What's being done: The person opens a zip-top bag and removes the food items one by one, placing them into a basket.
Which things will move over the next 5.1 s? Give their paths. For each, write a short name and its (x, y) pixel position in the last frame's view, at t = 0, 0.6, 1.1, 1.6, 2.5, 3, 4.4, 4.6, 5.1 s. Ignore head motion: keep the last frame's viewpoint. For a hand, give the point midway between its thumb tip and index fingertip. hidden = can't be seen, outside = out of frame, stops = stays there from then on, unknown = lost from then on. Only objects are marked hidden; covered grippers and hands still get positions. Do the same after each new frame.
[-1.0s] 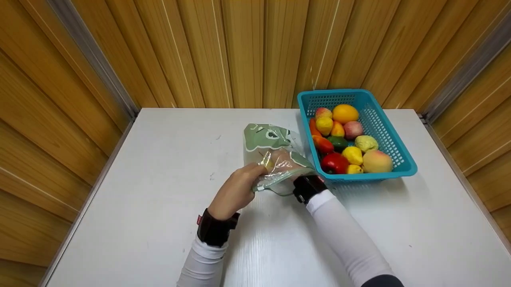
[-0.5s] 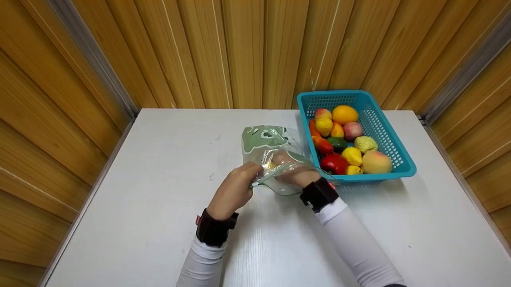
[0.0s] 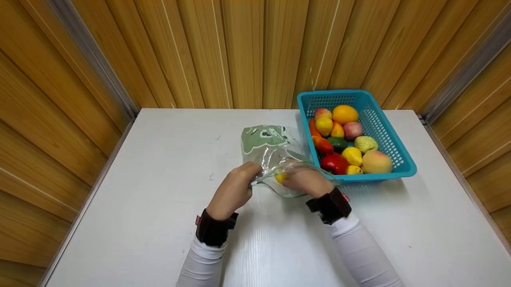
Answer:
small yellow pear: (282, 177) (290, 180) (296, 181) (300, 183) (307, 185) (318, 177) (332, 128) (333, 129) (327, 130)
right hand: (285, 174) (295, 186) (300, 184) (304, 184) (310, 187) (323, 178) (337, 130) stops

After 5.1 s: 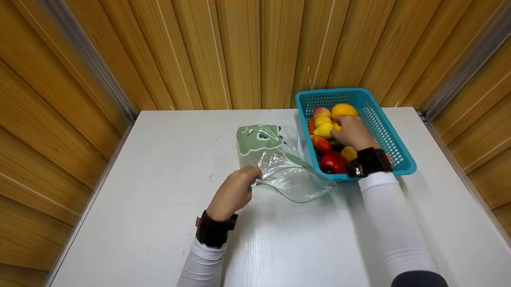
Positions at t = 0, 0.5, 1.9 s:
clear zip-top bag with green print: (275, 162) (275, 160) (273, 148)
left hand: (259, 186) (253, 184) (243, 164)
right hand: (337, 130) (336, 132) (325, 155)

